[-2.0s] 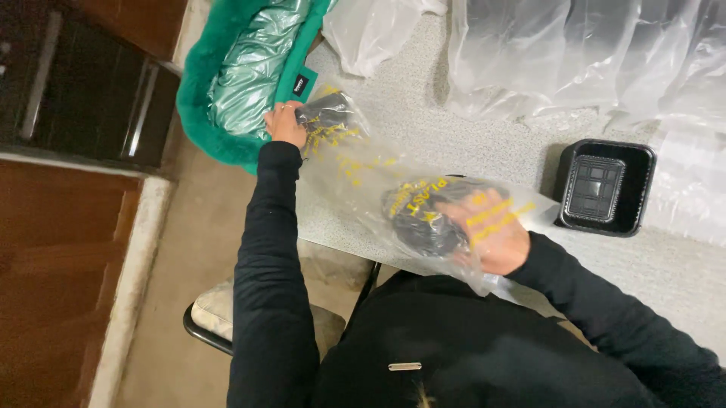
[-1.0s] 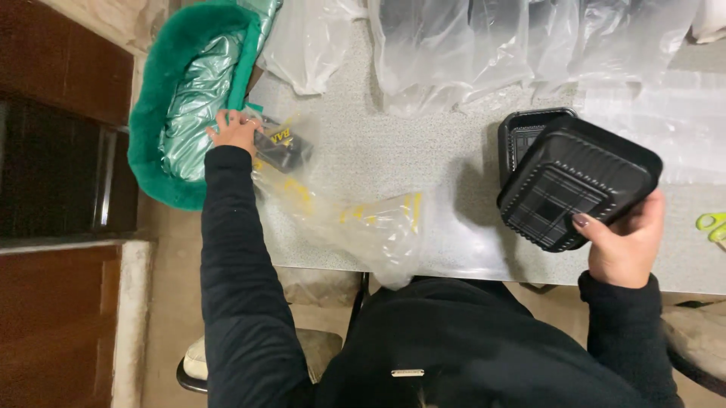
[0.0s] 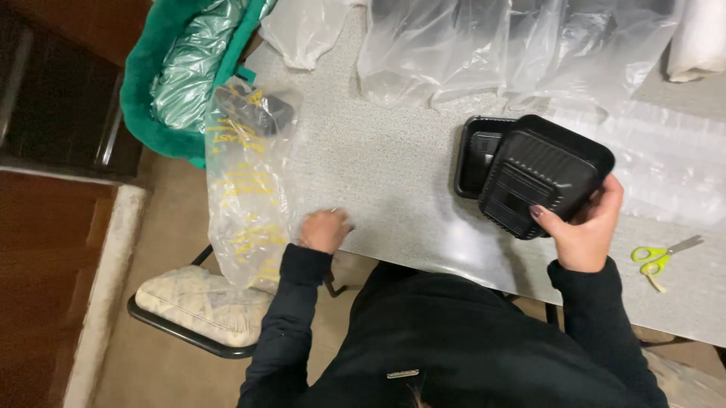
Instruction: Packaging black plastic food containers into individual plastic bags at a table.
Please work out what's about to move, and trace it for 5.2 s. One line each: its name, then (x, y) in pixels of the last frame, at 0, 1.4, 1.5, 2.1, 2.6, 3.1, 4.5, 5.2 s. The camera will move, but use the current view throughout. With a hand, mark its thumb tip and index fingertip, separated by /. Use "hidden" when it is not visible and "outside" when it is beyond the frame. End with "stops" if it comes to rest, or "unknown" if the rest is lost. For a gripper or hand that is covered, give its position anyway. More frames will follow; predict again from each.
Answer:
stack of black plastic containers: (544, 177) (515, 170) (543, 172) (570, 198) (530, 177) (484, 170) (540, 183) (490, 166)
single black plastic container: hidden (396, 178) (374, 181) (352, 160) (357, 188) stops
left hand: (351, 228)/(343, 220) (360, 185)/(369, 165) (332, 184)/(355, 170) (323, 150)/(322, 139) (429, 175)/(403, 129) (504, 220)/(446, 136) (341, 178)/(344, 172) (513, 215)/(455, 128)
right hand: (539, 208)/(592, 173) (540, 175)/(538, 158) (571, 173)/(567, 160) (600, 200)/(598, 186) (546, 192)/(550, 174) (498, 200)/(497, 176) (567, 193)/(567, 179) (512, 195)/(506, 170)

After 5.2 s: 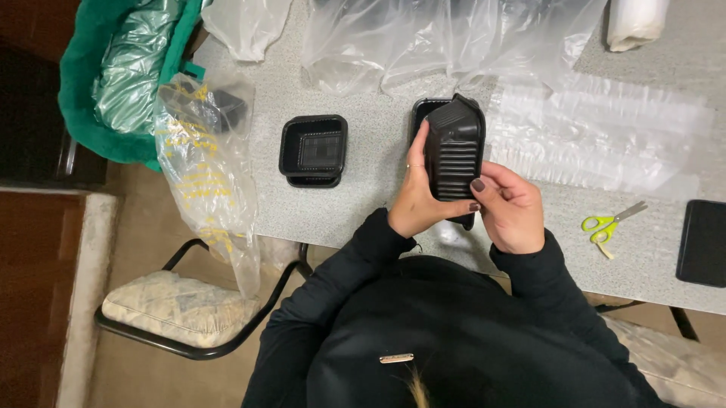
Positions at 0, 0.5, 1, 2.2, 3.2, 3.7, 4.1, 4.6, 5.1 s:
stack of black plastic containers: (455, 159) (454, 158) (452, 162) (440, 171) (356, 163) (431, 166) (454, 138) (446, 142) (452, 142)
clear plastic bag: (599, 111) (599, 111) (599, 111) (599, 111) (599, 111) (599, 111) (599, 111) (599, 111) (630, 104)
left hand: (476, 208)/(421, 120) (473, 208)/(422, 122) (472, 204)/(423, 124) (442, 185)/(415, 123) (317, 169)/(343, 154) (388, 163)/(400, 138) (420, 147)/(414, 122) (418, 146)/(408, 133) (408, 162)/(397, 141)
right hand: (477, 188)/(472, 162) (482, 183)/(474, 177) (477, 187)/(470, 182) (470, 196)/(463, 180) (429, 181)/(423, 167) (476, 171)/(469, 157) (481, 140)/(501, 116) (472, 141)/(487, 118) (668, 136)/(706, 133)

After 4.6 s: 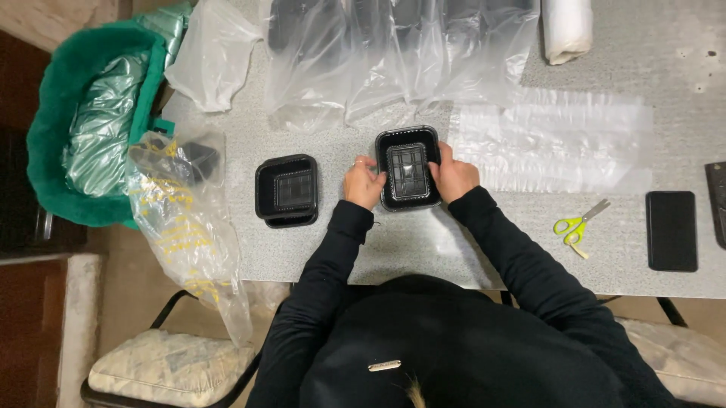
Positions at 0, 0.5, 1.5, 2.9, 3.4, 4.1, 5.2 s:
stack of black plastic containers: (408, 168) (404, 192) stops
clear plastic bag: (552, 122) (562, 113) (555, 121) (445, 244) (422, 247) (420, 246) (435, 223)
left hand: (383, 175)/(371, 164) (376, 191)/(363, 172) (371, 203)/(365, 182) (397, 166)/(369, 97) (341, 177)/(291, 117) (341, 174)/(296, 117) (401, 174)/(414, 164)
right hand: (431, 164)/(442, 141) (607, 135)/(639, 129) (635, 142)/(652, 141) (556, 193)/(572, 125) (565, 170)/(577, 115) (555, 166)/(581, 128) (480, 181)/(510, 155)

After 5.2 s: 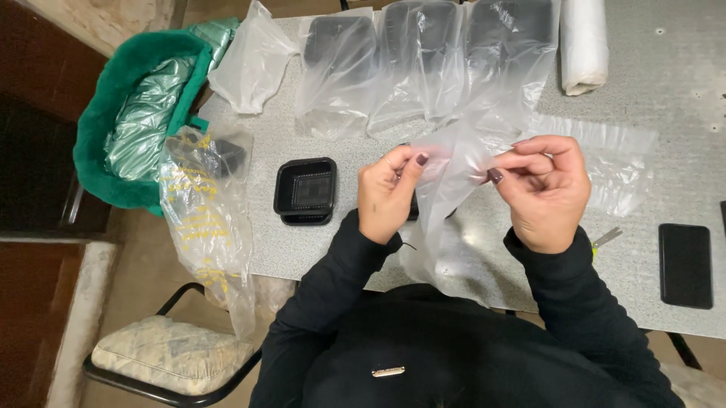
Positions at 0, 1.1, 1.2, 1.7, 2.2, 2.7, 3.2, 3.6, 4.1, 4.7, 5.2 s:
clear plastic bag: (454, 193) (419, 245) (422, 232) (420, 197) (487, 174) (495, 173) (504, 193) (517, 170) (507, 156) (509, 176) (431, 157)
left hand: (426, 156)/(438, 150) (428, 202)/(436, 198) (415, 188)/(424, 185) (374, 139)/(369, 132) (422, 184)/(439, 149) (516, 239)/(531, 209) (511, 281)/(543, 263) (473, 262)/(499, 242) (514, 264)/(520, 226) (418, 234)/(430, 226) (420, 208)/(439, 195)
right hand: (494, 170)/(522, 147) (453, 236)/(445, 221) (444, 248)/(439, 233) (422, 256)/(433, 244) (473, 200)/(492, 188) (467, 181)/(485, 148) (465, 128)/(481, 126) (491, 112)/(546, 80) (472, 122)/(498, 91) (551, 94)/(538, 89) (428, 167)/(418, 138)

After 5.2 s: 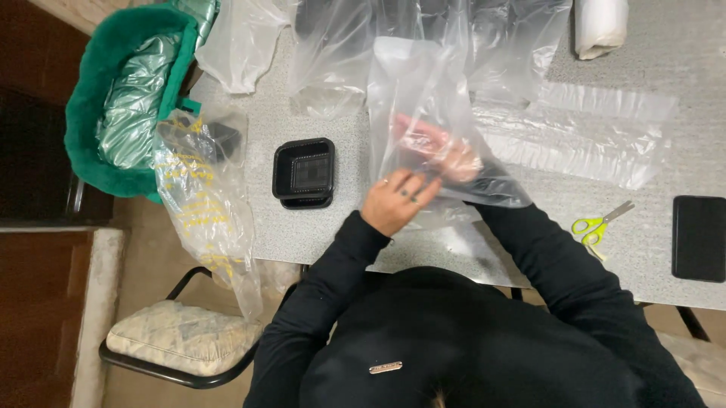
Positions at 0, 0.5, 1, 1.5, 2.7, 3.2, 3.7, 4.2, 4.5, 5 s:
stack of black plastic containers: (425, 157) (425, 157) (439, 148) (569, 160) (469, 165) (470, 141) (474, 124) (465, 124) (447, 135) (436, 138)
clear plastic bag: (431, 136) (365, 149) (366, 155) (387, 167) (455, 159) (461, 148) (464, 133) (465, 158) (454, 172) (447, 175)
left hand: (421, 192)/(440, 178) (304, 176)/(307, 161) (323, 175)/(330, 162) (363, 168)/(381, 152) (452, 235)/(500, 212) (448, 246)/(489, 201) (431, 226)/(451, 203) (447, 267)/(460, 261) (409, 189)/(391, 175) (398, 167)/(379, 149)
right hand: (428, 147)/(416, 114) (475, 129)/(475, 135) (458, 149)/(473, 147) (611, 165)/(586, 152) (497, 177)/(488, 178) (489, 185)/(482, 180) (471, 172)/(461, 166) (437, 171)/(433, 164) (429, 174)/(430, 167) (535, 210)/(526, 212)

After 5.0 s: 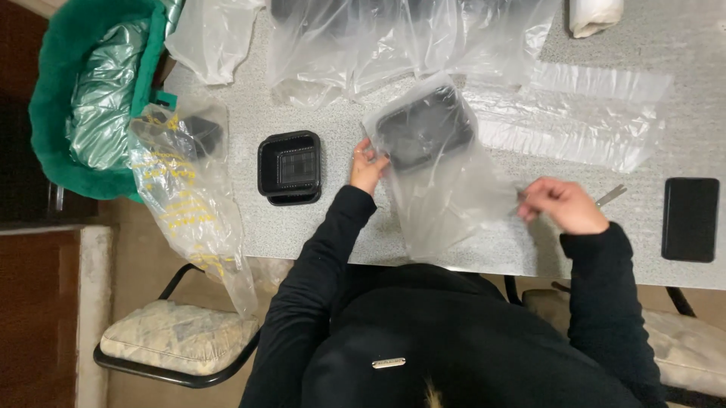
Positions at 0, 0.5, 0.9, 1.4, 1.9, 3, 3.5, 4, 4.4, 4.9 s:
clear plastic bag: (437, 168) (417, 164) (414, 174) (436, 177) (429, 195) stops
white roll of plastic bags: (594, 17) (594, 17) (594, 17) (594, 17) (594, 17) (698, 8) outside outside outside outside
left hand: (386, 158)/(366, 139) (390, 206)/(383, 189) (383, 248)/(381, 245) (378, 248)/(375, 248) (364, 208)/(358, 194) (362, 213)/(359, 197) (367, 211)/(367, 191) (363, 212)/(366, 192) (363, 212)/(366, 193) (370, 165)/(354, 143)
right hand: (528, 197)/(519, 198) (458, 206)/(475, 194) (468, 192)/(480, 190) (487, 234)/(492, 233) (594, 99)/(616, 94) (643, 62)/(714, 34) outside outside outside (483, 148)/(499, 130)

